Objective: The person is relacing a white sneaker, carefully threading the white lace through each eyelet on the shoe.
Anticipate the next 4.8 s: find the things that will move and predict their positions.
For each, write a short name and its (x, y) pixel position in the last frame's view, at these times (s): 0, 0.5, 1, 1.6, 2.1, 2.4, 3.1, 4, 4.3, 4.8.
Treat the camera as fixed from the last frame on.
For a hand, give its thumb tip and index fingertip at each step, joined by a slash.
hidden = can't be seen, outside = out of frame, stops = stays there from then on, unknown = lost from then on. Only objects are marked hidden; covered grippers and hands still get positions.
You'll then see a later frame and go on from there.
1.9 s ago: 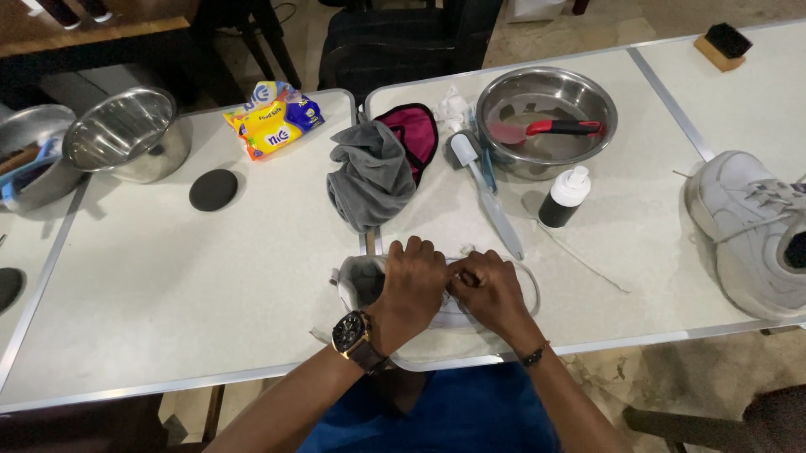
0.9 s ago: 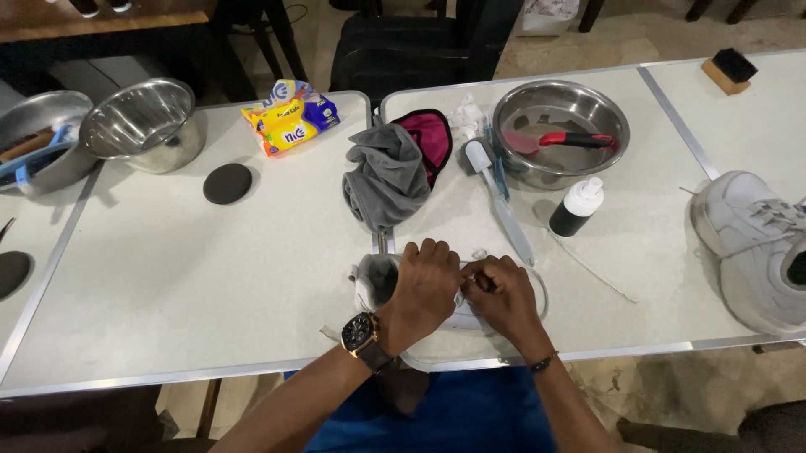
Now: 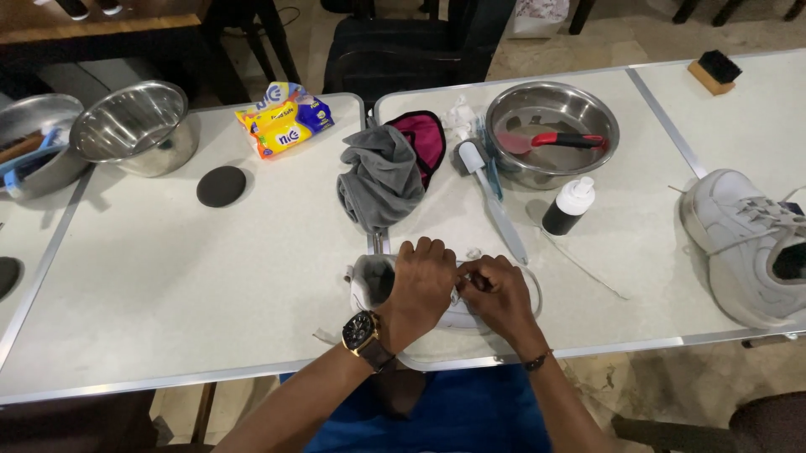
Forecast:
white shoelace: (456, 284) (454, 284) (456, 284) (443, 261) (443, 260) (445, 263) (446, 258) (382, 228) (369, 233) (371, 234)
left hand: (444, 272)/(441, 273) (437, 271)/(438, 272) (445, 276)/(440, 276) (393, 222)/(393, 222) (389, 224)/(387, 222) (386, 225)/(386, 224) (356, 184)/(364, 183) (181, 145)/(188, 145) (152, 169)/(142, 174) (169, 172)/(154, 180)
right hand: (455, 279)/(458, 276) (460, 279)/(460, 280) (457, 279)/(458, 274) (460, 272)/(459, 269) (469, 272)/(484, 293) (510, 269)/(524, 302) (490, 255)/(492, 272) (468, 266)/(470, 267) (463, 270)/(467, 264) (464, 271)/(467, 268)

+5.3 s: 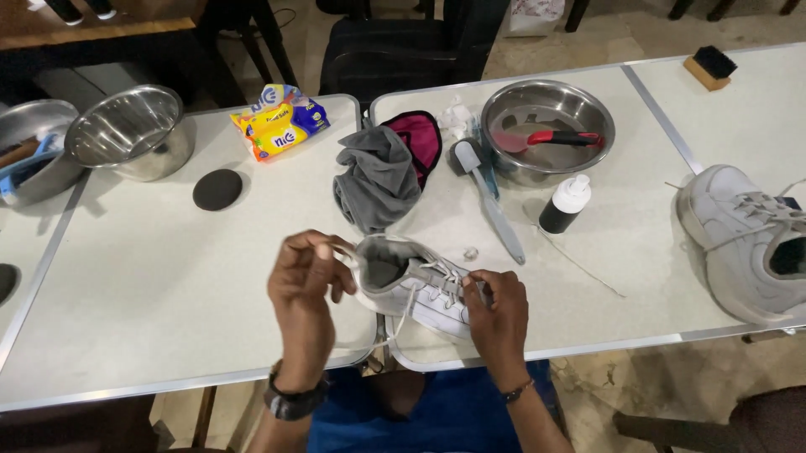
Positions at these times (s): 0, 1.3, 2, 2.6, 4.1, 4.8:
white shoelace: (426, 269) (440, 284) stops
left hand: (322, 243)/(326, 243) (400, 321)/(402, 320) (402, 327)/(406, 321) (406, 328)/(407, 322) (408, 328)/(409, 323) (412, 330)/(412, 325)
right hand: (471, 279)/(471, 276) (508, 276)/(501, 272) (508, 277)/(501, 273) (508, 276)/(501, 272) (509, 276)/(502, 273) (515, 294)/(508, 279)

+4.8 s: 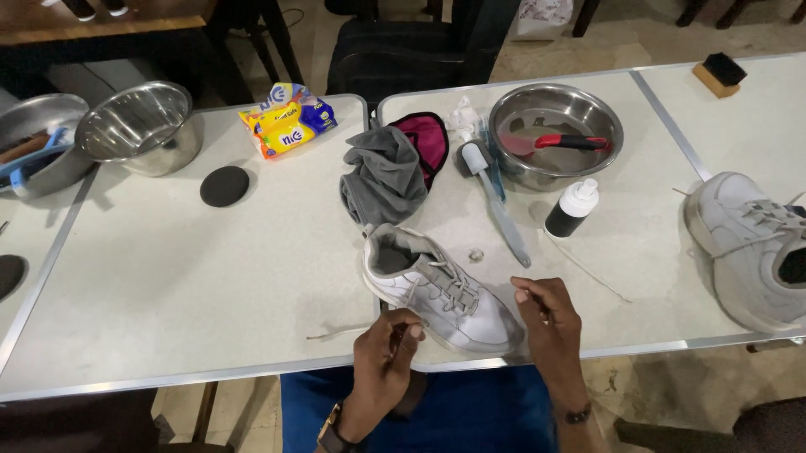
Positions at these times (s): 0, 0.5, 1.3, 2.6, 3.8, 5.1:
white shoelace: (446, 283) (436, 276) (396, 226) (465, 275) (468, 275) (447, 271)
left hand: (417, 329)/(417, 325) (342, 255)/(342, 258) (273, 111)/(272, 111) (499, 329)/(502, 335) (428, 280)/(425, 266) (446, 301)/(454, 278)
right hand: (520, 295)/(513, 280) (466, 312)/(463, 294) (469, 311)/(481, 284) (516, 345)/(495, 363) (519, 308)/(514, 295) (457, 294)/(449, 281)

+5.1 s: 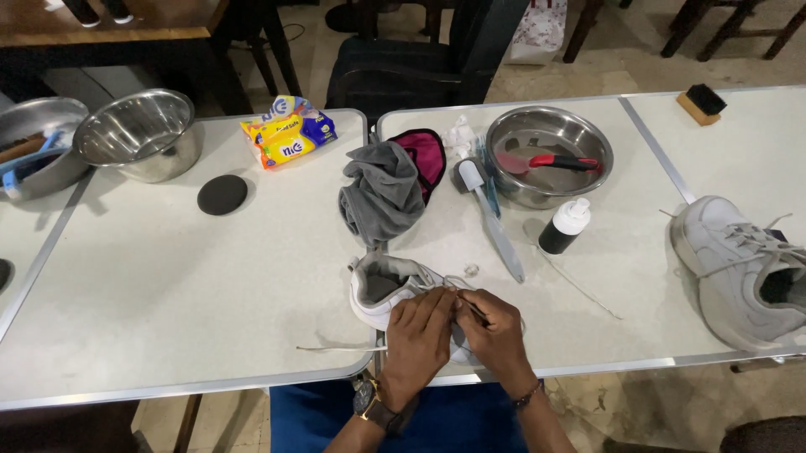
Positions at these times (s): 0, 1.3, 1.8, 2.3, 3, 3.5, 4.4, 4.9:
white sneaker: (428, 308) (416, 316) stops
white shoelace: (447, 284) (436, 294) stops

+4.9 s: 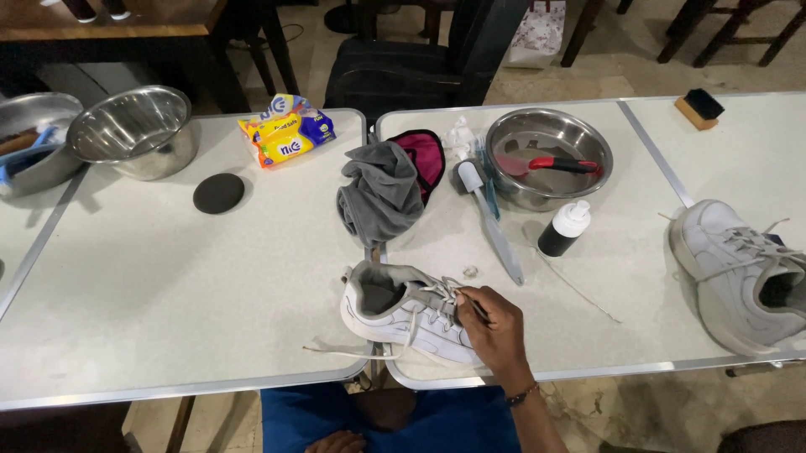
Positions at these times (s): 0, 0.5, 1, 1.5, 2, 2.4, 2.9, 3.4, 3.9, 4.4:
white shoelace: (440, 293) (441, 293) (442, 292) (443, 292) (443, 292) (454, 290) (460, 297) (448, 295) stops
left hand: (355, 451)/(365, 444) (361, 450)/(366, 442) (359, 448)/(365, 441) (358, 451)/(366, 443) (391, 430)/(397, 424) (447, 321)/(455, 303) (449, 291)/(451, 278) (423, 289)/(443, 266) (423, 287)/(434, 278) (418, 285)/(422, 269)
right hand: (458, 301)/(452, 294) (461, 302)/(455, 293) (459, 300)/(454, 292) (462, 301)/(456, 292) (461, 300)/(455, 291) (468, 292)/(464, 284) (487, 278)/(475, 275) (468, 286)/(459, 275) (458, 290)/(449, 278) (472, 286)/(463, 272)

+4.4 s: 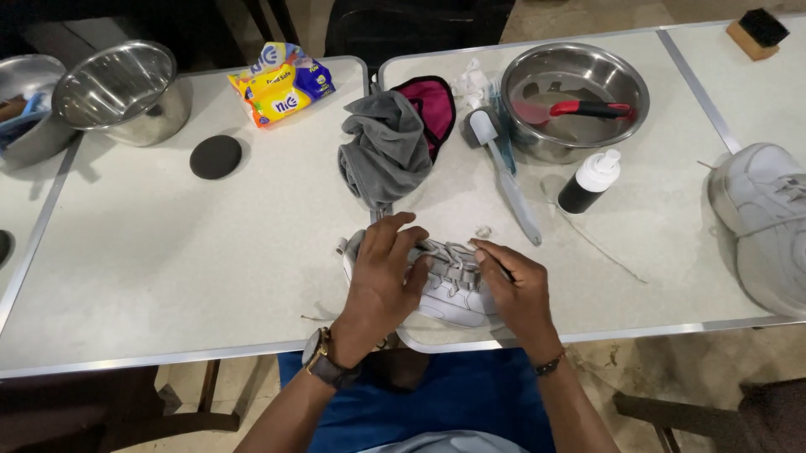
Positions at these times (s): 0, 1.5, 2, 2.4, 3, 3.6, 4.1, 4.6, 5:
left hand: (421, 254)/(425, 238) (425, 270)/(432, 239) (424, 274)/(434, 235) (428, 276)/(439, 242) (439, 279)/(452, 240) (439, 277)/(451, 244) (438, 278)/(454, 245) (433, 276)/(456, 245) (437, 270)/(452, 248)
right hand: (480, 254)/(470, 240) (465, 271)/(452, 262) (458, 270)/(447, 267) (463, 272)/(447, 273) (453, 268)/(449, 262) (452, 266)/(453, 261) (452, 268)/(452, 265) stops

